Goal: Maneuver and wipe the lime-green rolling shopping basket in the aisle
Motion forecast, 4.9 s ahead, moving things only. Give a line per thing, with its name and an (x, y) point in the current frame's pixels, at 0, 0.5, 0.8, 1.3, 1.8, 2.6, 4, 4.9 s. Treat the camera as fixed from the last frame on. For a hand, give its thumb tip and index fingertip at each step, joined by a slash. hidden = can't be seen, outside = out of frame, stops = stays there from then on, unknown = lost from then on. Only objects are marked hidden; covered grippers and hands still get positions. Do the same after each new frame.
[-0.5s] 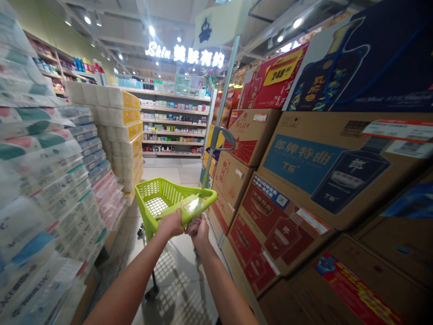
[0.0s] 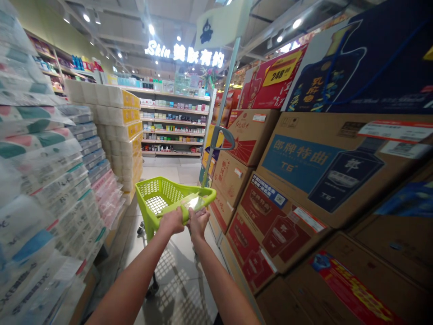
lime-green rolling shopping basket: (166, 204) (161, 212) (158, 213) (155, 215) (153, 217) (152, 221) stops
small pinkish-gray wiping cloth: (198, 214) (204, 210) (208, 208) (207, 209) (196, 214) hidden (205, 219) (204, 220)
left hand: (182, 226)/(180, 214) (189, 239)/(187, 225) (197, 239)/(185, 234) (195, 247)/(182, 239) (194, 248)/(183, 241) (196, 248)/(187, 242) stops

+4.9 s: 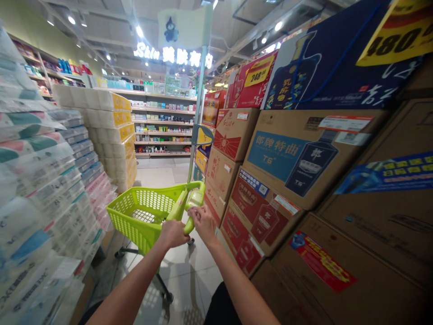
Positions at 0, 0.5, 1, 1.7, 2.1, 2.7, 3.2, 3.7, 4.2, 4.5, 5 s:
lime-green rolling shopping basket: (150, 217) (146, 221) (146, 221) (150, 222) (154, 224) (157, 220) (151, 219) (143, 226) (138, 234) stops
small pinkish-gray wiping cloth: (195, 212) (201, 214) (195, 242) (203, 224) (206, 223) (212, 220) (206, 224) (204, 227) (204, 219) (200, 218) (186, 226)
left hand: (187, 237)/(182, 234) (191, 238)/(186, 235) (167, 243)/(165, 229) (183, 242)/(174, 238) (195, 243)/(185, 236) (200, 235)/(189, 232) (190, 237)/(181, 230) (190, 237)/(179, 233) (180, 242)/(177, 235) (178, 243)/(175, 237) (184, 240)/(176, 236)
right hand: (192, 213)/(190, 213) (199, 213)/(198, 212) (203, 225)/(202, 218) (199, 222)/(197, 223) (205, 221)/(209, 223) (209, 224)/(208, 223) (200, 230)/(198, 223) (198, 231)/(198, 223) (201, 215)/(201, 213) (195, 221)/(194, 218) (189, 229)/(186, 222)

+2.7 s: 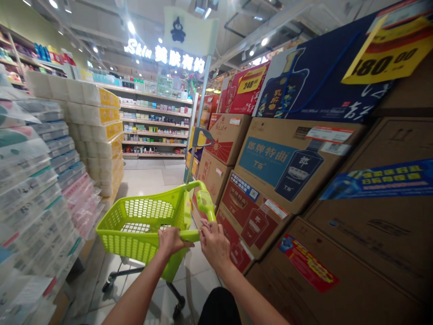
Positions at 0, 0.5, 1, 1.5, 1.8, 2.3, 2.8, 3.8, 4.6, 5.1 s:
lime-green rolling shopping basket: (147, 227) (140, 226) (131, 234) (125, 243) (121, 243) (123, 244) stops
small pinkish-gray wiping cloth: (206, 226) (200, 230) (198, 233) (198, 224) (194, 224) (179, 232) (191, 226) (196, 225) (192, 226) (179, 234)
left hand: (192, 242)/(181, 238) (182, 244)/(172, 236) (182, 244)/(170, 240) (171, 250)/(168, 242) (169, 251)/(166, 244) (176, 247)/(168, 243) (179, 244)/(171, 239) (179, 242)/(172, 238) (157, 252)/(150, 247) (151, 249)/(142, 249)
right hand: (203, 230)/(202, 229) (193, 237)/(191, 229) (192, 237)/(191, 229) (194, 220)/(194, 218) (189, 227)/(187, 223) (182, 236)/(179, 228) (191, 229)/(189, 222) (197, 227)/(194, 218) (191, 230)/(189, 225) (181, 241)/(176, 231)

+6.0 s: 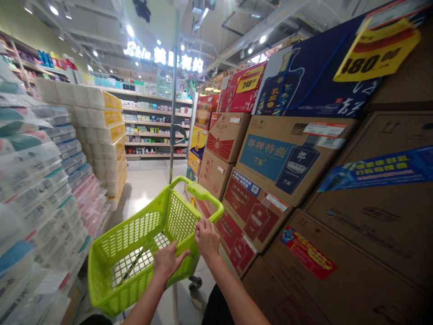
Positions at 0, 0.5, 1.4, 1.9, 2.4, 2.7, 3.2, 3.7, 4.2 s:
lime-green rolling shopping basket: (147, 248) (146, 246) (140, 247) stops
small pinkish-gray wiping cloth: (200, 225) (194, 217) (189, 211) (188, 211) hidden hidden hidden (185, 211) (185, 204)
left hand: (187, 250)/(175, 250) (180, 249)/(170, 248) (172, 254)/(164, 254) (171, 253)/(164, 253) (170, 253)/(162, 254) (169, 251)/(162, 251) stops
right hand: (200, 228)/(200, 224) (192, 217)/(193, 219) (188, 212)/(189, 213) (186, 213)/(185, 211) (187, 216)/(186, 215) (183, 211)/(182, 206) (184, 211)/(185, 210) (183, 209)/(184, 210) (183, 205)/(183, 205)

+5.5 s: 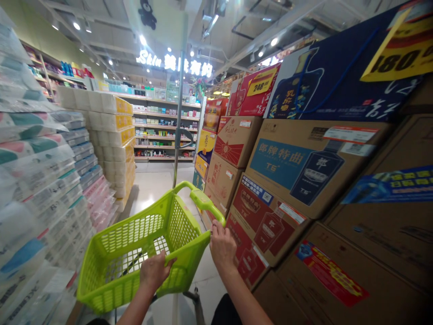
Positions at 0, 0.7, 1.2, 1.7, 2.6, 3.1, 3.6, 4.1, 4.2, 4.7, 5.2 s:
lime-green rolling shopping basket: (143, 249) (143, 249) (143, 249) (144, 250) (145, 249) (146, 245) (147, 242) (146, 237) stops
small pinkish-gray wiping cloth: (215, 227) (220, 225) (191, 242) (200, 237) (190, 241) (197, 237) (204, 241) (185, 250) (181, 252) (191, 243) (198, 238)
left hand: (172, 257)/(164, 258) (173, 257)/(164, 257) (172, 258)/(163, 258) (174, 258)/(165, 258) (175, 258)/(165, 259) (176, 256)/(166, 258) (175, 250)/(165, 257) (173, 246)/(162, 253) (173, 245)/(163, 253) (174, 243)/(166, 250) (164, 255)/(162, 254)
right hand: (217, 232)/(214, 223) (221, 229)/(219, 222) (191, 245)/(187, 239) (202, 240)/(197, 235) (191, 245)/(188, 241) (197, 240)/(194, 237) (199, 248)/(203, 234) (185, 251)/(185, 242) (179, 255)/(177, 246) (189, 247)/(187, 241) (198, 243)/(196, 236)

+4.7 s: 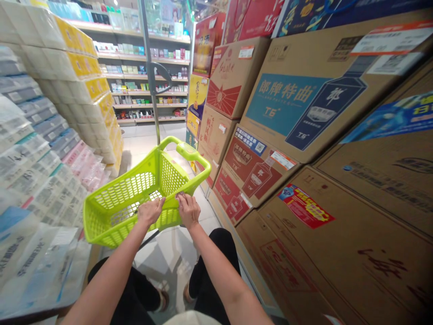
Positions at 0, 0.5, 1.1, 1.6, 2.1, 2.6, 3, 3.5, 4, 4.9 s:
lime-green rolling shopping basket: (137, 195) (137, 195) (141, 195) (145, 195) (145, 194) (146, 195) (145, 197) stops
small pinkish-gray wiping cloth: (181, 197) (187, 192) (180, 196) (183, 195) (185, 193) (180, 195) (184, 189) (186, 186) (180, 181) (176, 192)
left hand: (164, 199)/(158, 205) (155, 209)/(154, 209) (141, 213)/(139, 217) (147, 213)/(145, 219) (150, 211)/(147, 217) (149, 210)/(147, 217) (145, 216)/(143, 220) (139, 222)/(135, 227) (137, 222)/(135, 224) (137, 224)/(135, 229)
right hand: (179, 200)/(177, 195) (187, 196)/(185, 191) (178, 198)/(178, 192) (173, 203)/(175, 198) (174, 201)/(177, 196) (177, 201)/(173, 197) (185, 193)/(183, 183) (184, 188)/(183, 186) (177, 185)/(177, 181) (177, 196)/(178, 184)

